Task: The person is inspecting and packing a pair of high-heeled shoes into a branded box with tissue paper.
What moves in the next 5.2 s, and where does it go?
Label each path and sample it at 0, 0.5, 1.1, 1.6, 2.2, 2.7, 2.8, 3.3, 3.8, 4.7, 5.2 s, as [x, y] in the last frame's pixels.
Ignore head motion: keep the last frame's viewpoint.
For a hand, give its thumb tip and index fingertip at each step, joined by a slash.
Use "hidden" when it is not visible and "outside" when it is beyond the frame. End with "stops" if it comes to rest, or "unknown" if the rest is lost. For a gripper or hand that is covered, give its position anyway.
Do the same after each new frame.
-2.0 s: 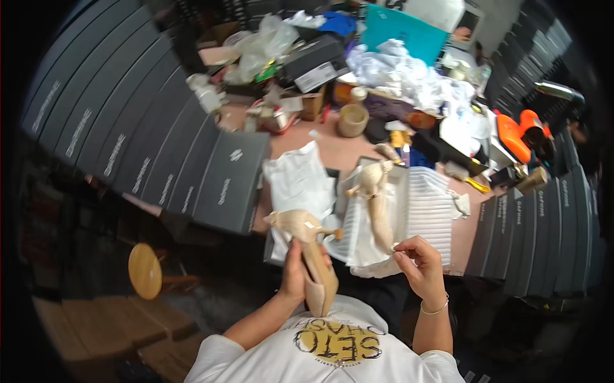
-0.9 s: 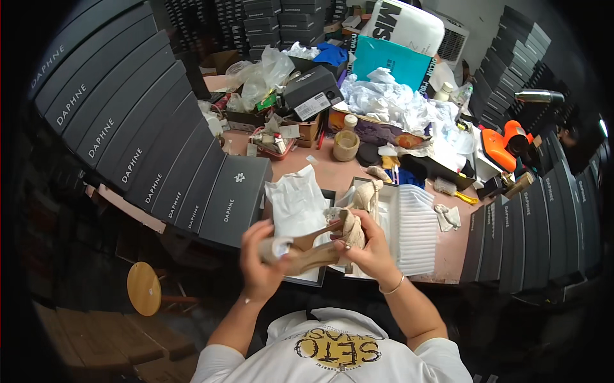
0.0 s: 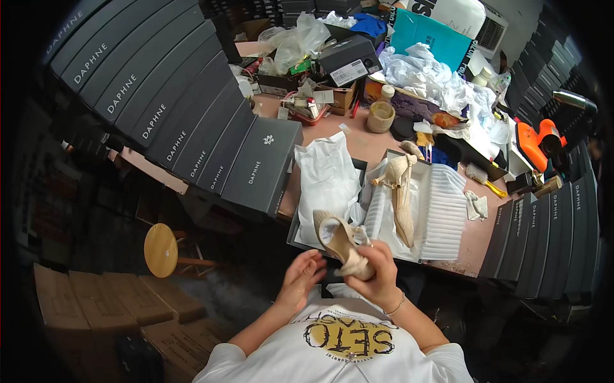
beige high-heeled shoe: [343, 245] [325, 234] [361, 222] [434, 208] [425, 230] [381, 241] [374, 239] [347, 259] [354, 259] [344, 214] [340, 216]
white shoe dust bag: [327, 180] [327, 180] [327, 180] [349, 130] [398, 154] [382, 176] [376, 172] [342, 185] [351, 175] [355, 213] [370, 188]
left hand: [313, 261]/[322, 253] [302, 243]/[331, 240] [339, 236]/[342, 221] [320, 101]/[318, 111] [362, 170]/[373, 154] [341, 194]/[341, 173] [349, 197]/[348, 173] [324, 225]/[315, 201] [331, 213]/[334, 192] [344, 268]/[355, 266] [325, 225]/[318, 210]
right hand: [343, 276]/[356, 251] [317, 304]/[322, 282] [358, 283]/[361, 245] [475, 250]/[455, 224] [476, 274]/[450, 246] [394, 274]/[389, 257] [384, 282]/[379, 264] [364, 300]/[362, 273] [373, 301]/[366, 283] [336, 239]/[334, 225] [402, 199]/[424, 176]

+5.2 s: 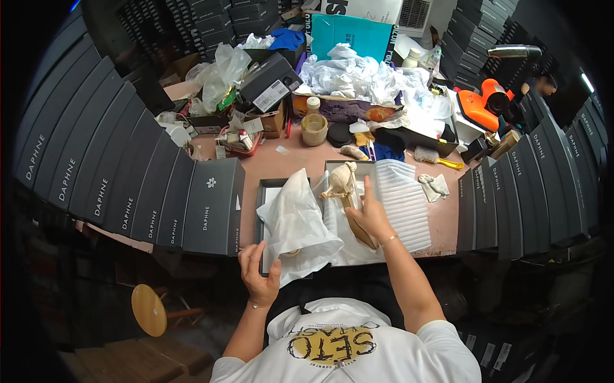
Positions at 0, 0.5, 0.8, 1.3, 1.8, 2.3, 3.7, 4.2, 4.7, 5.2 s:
beige high-heeled shoe: [350, 201] [319, 241] [304, 243] [305, 243] [299, 245] [423, 213] [400, 254] hidden hidden hidden
white shoe dust bag: [296, 228] [296, 228] [296, 228] [296, 228] [296, 228] [296, 228] [296, 228] [296, 228] [295, 238] [339, 178]
white shoe dust bag: [355, 244] [355, 244] [355, 244] [355, 244] [355, 244] [342, 220] [364, 196] [440, 208] [431, 205] [431, 205]
left hand: [279, 256]/[268, 243] [295, 233]/[326, 226] [296, 239]/[319, 235] [297, 275]/[282, 216] [303, 263]/[283, 234] [334, 184]/[327, 180] [368, 271]/[390, 252] [397, 318]/[426, 306] [257, 251]/[264, 250] [335, 230]/[292, 189]
right hand: [351, 206]/[367, 178] [340, 254]/[328, 229] [331, 256]/[313, 230] [342, 295]/[322, 281] [319, 322]/[324, 263] [459, 251]/[436, 230] [391, 250]/[384, 229] [420, 256]/[419, 254] [301, 224]/[289, 215] [364, 199]/[350, 186]

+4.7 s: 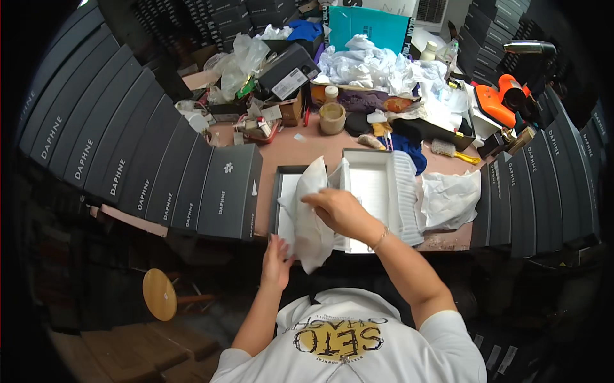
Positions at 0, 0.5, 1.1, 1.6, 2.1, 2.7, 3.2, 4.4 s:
white shoe dust bag: [313, 218] [357, 162] [358, 209] [363, 217] [351, 205] [364, 237] hidden hidden
white shoe dust bag: [449, 199] [449, 199] [449, 199] [449, 199] [449, 199] [449, 199] [454, 197] [358, 192]
ribbed white foam sheet: [406, 196] [406, 196] [406, 196] [406, 196] [333, 203] [400, 196] [407, 200] [412, 202]
left hand: [272, 236]/[279, 236] [353, 216]/[311, 173] [355, 159]/[354, 153] [330, 206]/[319, 202] [333, 240]/[329, 241] [375, 218]/[364, 208] [381, 208]/[380, 193] [378, 197]/[359, 181]
right hand: [319, 209]/[307, 199] [382, 186]/[369, 173] [358, 230]/[366, 218] [370, 184]/[381, 162] [352, 228]/[358, 204] [437, 199]/[453, 177] [468, 180]/[468, 181] [375, 236]/[387, 215]

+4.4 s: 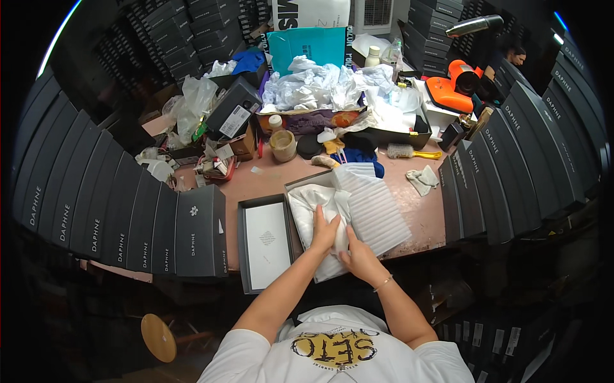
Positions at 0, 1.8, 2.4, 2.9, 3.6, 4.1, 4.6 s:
dark grey shoebox base: [321, 225] [339, 215] [571, 173] hidden hidden hidden hidden
dark grey DAPHNE box lid: [266, 243] [332, 205] [585, 150] hidden hidden hidden hidden
dark grey DAPHNE box lid: [196, 232] [196, 232] [196, 232] [205, 228] [323, 228] [255, 236] [241, 248]
dark grey shoebox base: hidden hidden hidden [205, 237] [321, 234] [325, 225] [325, 225]
left hand: [339, 214]/[319, 202] [300, 214]/[327, 207] [398, 216]/[408, 172] [187, 257]/[180, 268] [302, 254]/[301, 252] [227, 245]/[233, 225] [319, 255]/[313, 238]
right hand: [341, 253]/[349, 230] [366, 226]/[378, 190] [588, 229]/[587, 220] [307, 268]/[302, 256] [344, 236]/[350, 234] [283, 275]/[281, 254] [346, 195]/[346, 191]

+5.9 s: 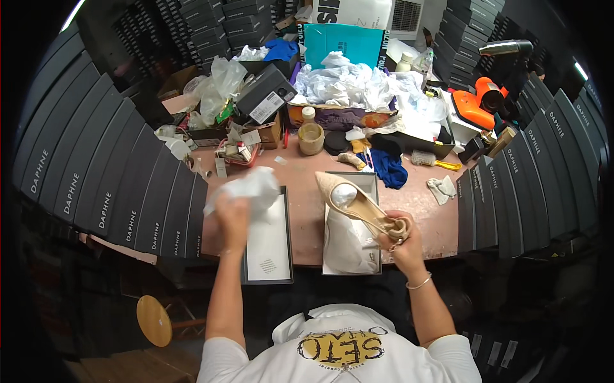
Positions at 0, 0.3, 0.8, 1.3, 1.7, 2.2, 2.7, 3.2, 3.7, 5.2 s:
beige high-heeled shoe: [363, 208] [291, 252] [305, 263] [309, 260] [335, 270] [329, 280] [334, 274] [315, 262] [316, 256] [296, 273]
white shoe dust bag: [246, 191] [291, 186] stops
crumpled white tissue wad: [343, 195] [299, 228] [355, 210] [360, 201] [360, 201] [360, 201] [360, 201] [360, 201] [355, 189] [324, 244]
cream toe insert pad: hidden hidden [307, 245] [339, 229] [366, 215] [366, 215] [361, 212] [317, 266] [317, 252] hidden
left hand: [251, 213]/[248, 205] [281, 229]/[316, 224] [292, 249]/[319, 248] [281, 246]/[307, 245] [293, 255]/[313, 247] [275, 239]/[299, 235] [292, 255]/[327, 253] [285, 252]/[312, 247] [304, 257]/[326, 256] [300, 255]/[322, 252]
right hand: [380, 237]/[391, 217] [342, 289]/[339, 264] [358, 225]/[358, 208] [352, 244]/[348, 234] [295, 251]/[303, 250] [287, 268]/[292, 259] [357, 223]/[357, 220] [332, 278]/[329, 274] [355, 195]/[348, 188] [326, 260]/[330, 247]

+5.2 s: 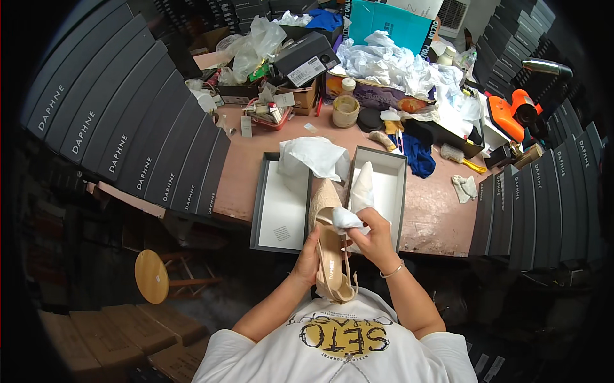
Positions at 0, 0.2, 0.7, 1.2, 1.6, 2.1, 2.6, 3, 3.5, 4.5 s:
beige high-heeled shoe: [330, 244] [337, 244] [338, 244] [317, 180] stops
beige high-heeled shoe: hidden hidden hidden hidden [355, 213] [343, 216] [422, 233] [422, 195] [361, 228] [349, 231]
white shoe dust bag: [362, 191] [362, 191] [362, 191] [363, 207] [352, 209] [317, 217] [348, 188] [366, 209] [344, 191] [344, 191]
crumpled white tissue wad: [345, 219] [329, 222] [333, 222] [296, 166] stops
crumpled white tissue wad: hidden hidden hidden hidden hidden hidden hidden [417, 177] [366, 208] [370, 184]
left hand: [318, 227]/[339, 227] [323, 231]/[334, 225] [310, 228]/[341, 235] [294, 182]/[282, 169] [324, 190]/[329, 183] [274, 195]/[296, 185] [295, 185]/[298, 176] [375, 215]/[384, 203] [341, 213]/[363, 220] [322, 211]/[348, 216]
right hand: [343, 236]/[349, 223] [334, 237]/[340, 225] [330, 231]/[338, 195] [356, 225]/[369, 210] [363, 233]/[364, 224] [364, 251]/[371, 240] [437, 231]/[431, 212] [419, 238]/[436, 219] [376, 221]/[380, 211] [349, 218]/[351, 210]

